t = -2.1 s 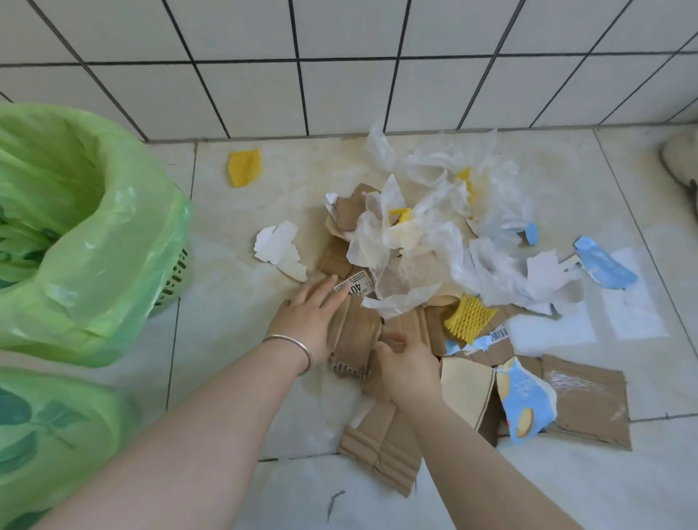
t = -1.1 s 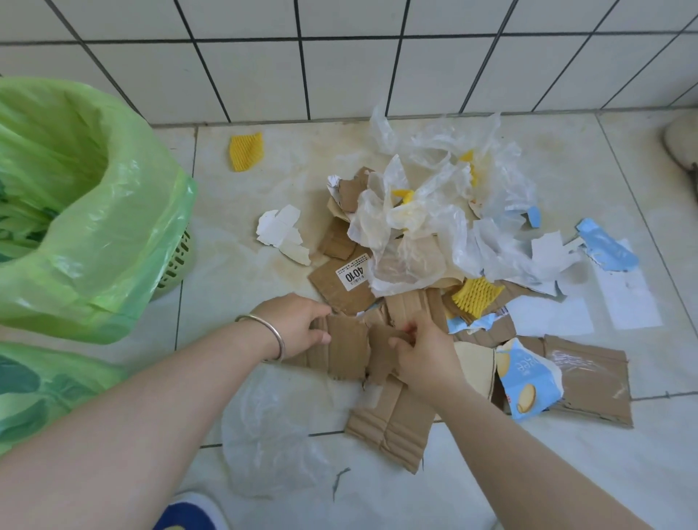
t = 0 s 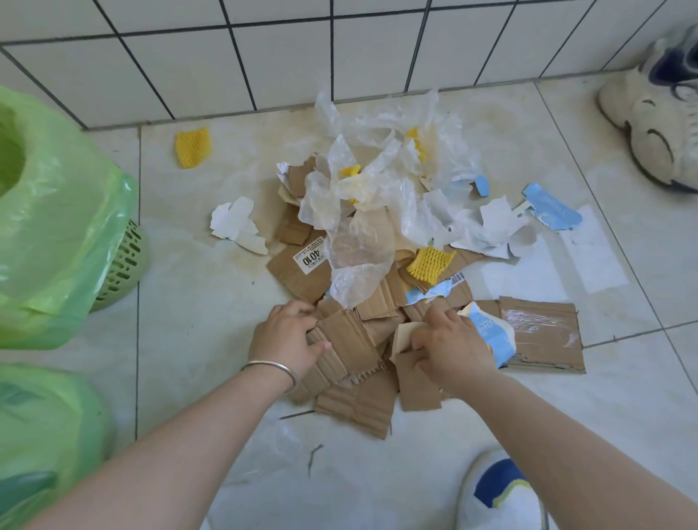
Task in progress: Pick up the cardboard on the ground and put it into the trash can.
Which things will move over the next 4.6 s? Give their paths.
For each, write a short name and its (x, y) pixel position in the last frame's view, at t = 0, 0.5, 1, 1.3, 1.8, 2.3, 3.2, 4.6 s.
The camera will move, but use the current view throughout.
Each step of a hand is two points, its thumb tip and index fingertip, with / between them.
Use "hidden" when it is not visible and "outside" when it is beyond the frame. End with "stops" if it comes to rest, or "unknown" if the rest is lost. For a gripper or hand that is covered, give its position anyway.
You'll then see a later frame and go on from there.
long creased cardboard piece: (336, 350) (342, 355) (301, 359) (267, 372) (49, 443) hidden outside hidden
small brown and cream cardboard scraps: (417, 374) (410, 348) (417, 352) (360, 351) (216, 258) outside outside hidden
left hand: (331, 338)/(315, 333) (337, 343)/(318, 346) (294, 348)/(260, 355) (259, 359)/(219, 374) outside unknown
right hand: (417, 354)/(414, 345) (415, 332)/(421, 314) (419, 346)/(414, 346) (369, 343)/(358, 345) (233, 255)/(244, 255) unknown

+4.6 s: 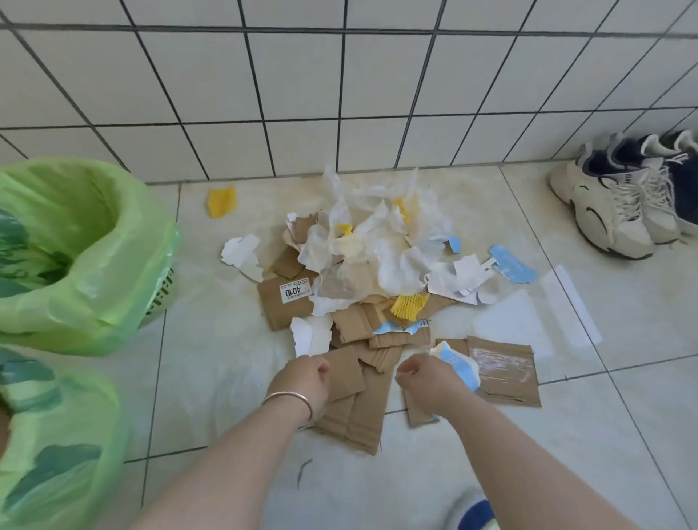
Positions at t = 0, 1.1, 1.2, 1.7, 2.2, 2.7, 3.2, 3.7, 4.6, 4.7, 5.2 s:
white torn paperboard piece: (311, 334) (303, 320) (295, 322) (280, 345) (326, 407) (331, 394) (333, 331) (347, 328) (293, 281) (279, 290) outside
ribbed rectangular cardboard piece: (358, 322) (373, 317) (374, 326) (378, 375) (360, 391) (371, 388) (435, 335) (463, 321) (421, 356) (427, 342) (169, 235)
wide folded cardboard piece: (358, 413) (358, 413) (358, 413) (358, 413) (358, 413) (357, 437) (400, 363) (418, 333) (404, 401) (401, 370) (148, 268)
flat brown cardboard scraps: (342, 373) (342, 373) (342, 373) (342, 373) (348, 359) (354, 344) (360, 327) (383, 295) (333, 267) (323, 289) (63, 369)
left hand: (318, 370)/(330, 369) (291, 307)/(288, 317) (282, 306)/(277, 317) (262, 330)/(257, 340) (324, 376)/(317, 385) (329, 365)/(324, 376) (331, 299)/(320, 298) (346, 297)/(325, 289) (278, 251)/(282, 258) (267, 256)/(268, 268) outside
right hand: (402, 372)/(401, 375) (389, 325)/(389, 333) (395, 336)/(396, 342) (395, 402)/(395, 410) (380, 428)/(384, 445) (378, 385)/(386, 394) (440, 331)/(449, 351) (472, 326)/(476, 339) (435, 350)/(436, 346) (439, 335)/(441, 335) (192, 227)/(246, 235)

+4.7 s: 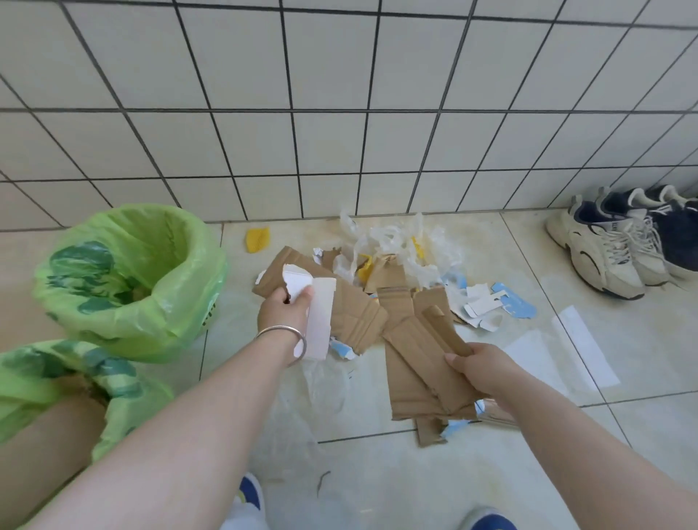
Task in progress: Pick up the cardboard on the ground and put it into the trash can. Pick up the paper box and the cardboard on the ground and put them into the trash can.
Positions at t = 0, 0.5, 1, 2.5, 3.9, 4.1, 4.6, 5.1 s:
white torn paperboard piece: (314, 311) (139, 317) outside hidden hidden hidden hidden hidden
ribbed rectangular cardboard piece: (434, 361) (249, 265) outside (56, 475) hidden hidden hidden hidden
wide folded cardboard piece: (412, 385) (254, 283) outside hidden hidden hidden hidden hidden
flat brown cardboard scraps: (349, 311) (235, 333) outside hidden hidden hidden hidden hidden
blue biscuit box piece: (456, 424) (456, 424) (456, 424) (456, 424) (454, 400) (438, 419) (420, 391) (416, 384)
large taped cardboard piece: (496, 413) (496, 413) (496, 413) (496, 413) (496, 413) (496, 413) (496, 393) (487, 411)
left hand: (305, 284)/(305, 293) (113, 278)/(107, 279) outside (91, 375)/(111, 378) (408, 407)/(393, 418) (429, 394)/(413, 420) (419, 387)/(411, 390) (414, 376)/(410, 379)
right hand: (444, 354)/(446, 356) (270, 259)/(299, 266) outside/(13, 350) (108, 401)/(108, 407) (461, 392)/(479, 379) (447, 408)/(463, 393) (497, 396)/(492, 365) (470, 401)/(490, 398)

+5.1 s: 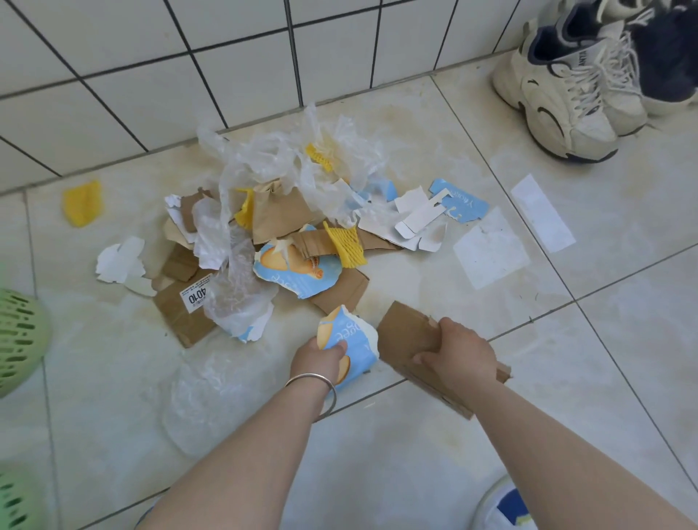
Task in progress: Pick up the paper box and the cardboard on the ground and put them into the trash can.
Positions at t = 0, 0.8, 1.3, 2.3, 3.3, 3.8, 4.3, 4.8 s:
blue biscuit box piece: (349, 344) (255, 307) (245, 300) outside hidden outside hidden hidden
large taped cardboard piece: (436, 358) (290, 301) (282, 294) outside outside outside outside outside
blue and orange torn box piece: (294, 267) (294, 267) (308, 266) outside hidden outside outside outside
left hand: (341, 339)/(340, 341) (257, 301)/(256, 295) (255, 294)/(256, 297) outside outside outside outside outside
right hand: (416, 349)/(439, 339) (328, 288)/(320, 299) (314, 289)/(314, 287) outside outside outside outside outside

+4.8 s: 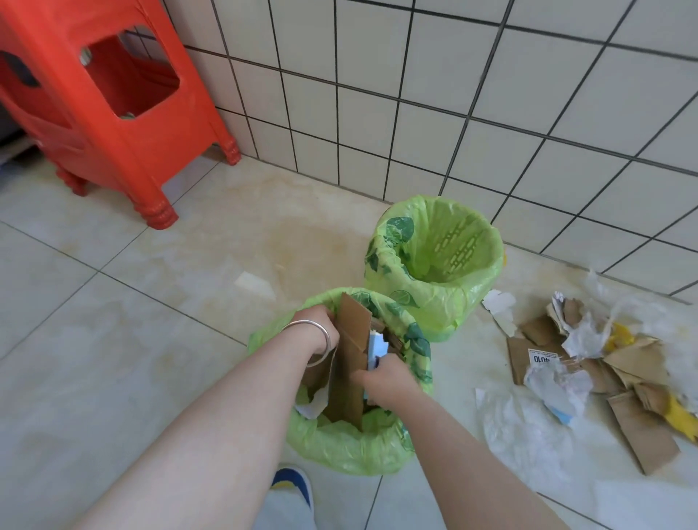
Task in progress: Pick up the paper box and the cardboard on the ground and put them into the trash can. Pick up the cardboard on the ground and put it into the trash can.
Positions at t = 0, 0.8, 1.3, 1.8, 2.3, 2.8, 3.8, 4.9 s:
cardboard with 4010 label: (533, 361) (533, 361) (533, 361) (533, 361) (548, 356) (550, 369) (560, 389) (569, 389)
creased cardboard strips: (642, 426) (642, 426) (642, 426) (642, 426) (628, 410) (633, 427) (630, 449) (654, 437)
left hand: (329, 333)/(332, 321) (504, 370)/(509, 369) outside (608, 384)/(617, 386) (553, 345)/(549, 351) (563, 402)/(559, 407) (575, 407)/(548, 358) (575, 380)/(561, 376)
right hand: (353, 372)/(365, 376) (508, 404)/(500, 389) outside (654, 441)/(646, 444) (651, 426)/(655, 408) (687, 431)/(677, 416) (622, 433)/(651, 419) (667, 418)/(650, 416)

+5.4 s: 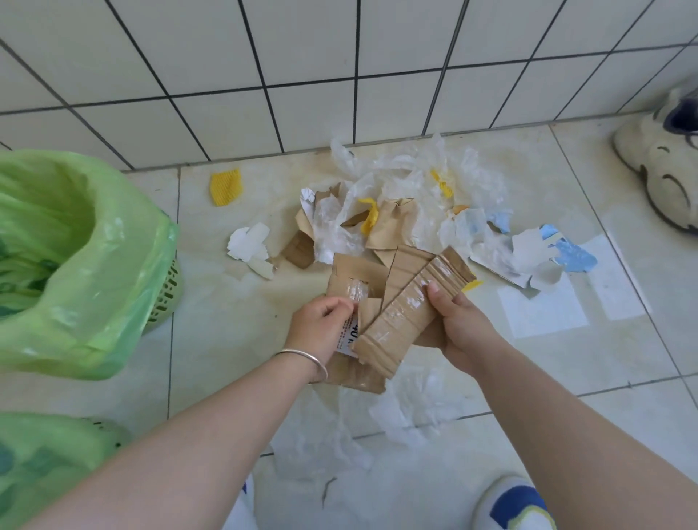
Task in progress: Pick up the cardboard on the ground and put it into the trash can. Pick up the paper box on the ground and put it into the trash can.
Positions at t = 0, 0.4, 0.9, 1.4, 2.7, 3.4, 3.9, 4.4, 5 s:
cardboard with 4010 label: (351, 325) (297, 376) outside hidden outside outside outside hidden hidden
creased cardboard strips: (412, 308) (371, 339) outside hidden outside outside outside hidden hidden
left hand: (350, 303)/(361, 308) (293, 329)/(296, 353) unknown
right hand: (425, 283)/(414, 277) (386, 309)/(384, 302) outside unknown

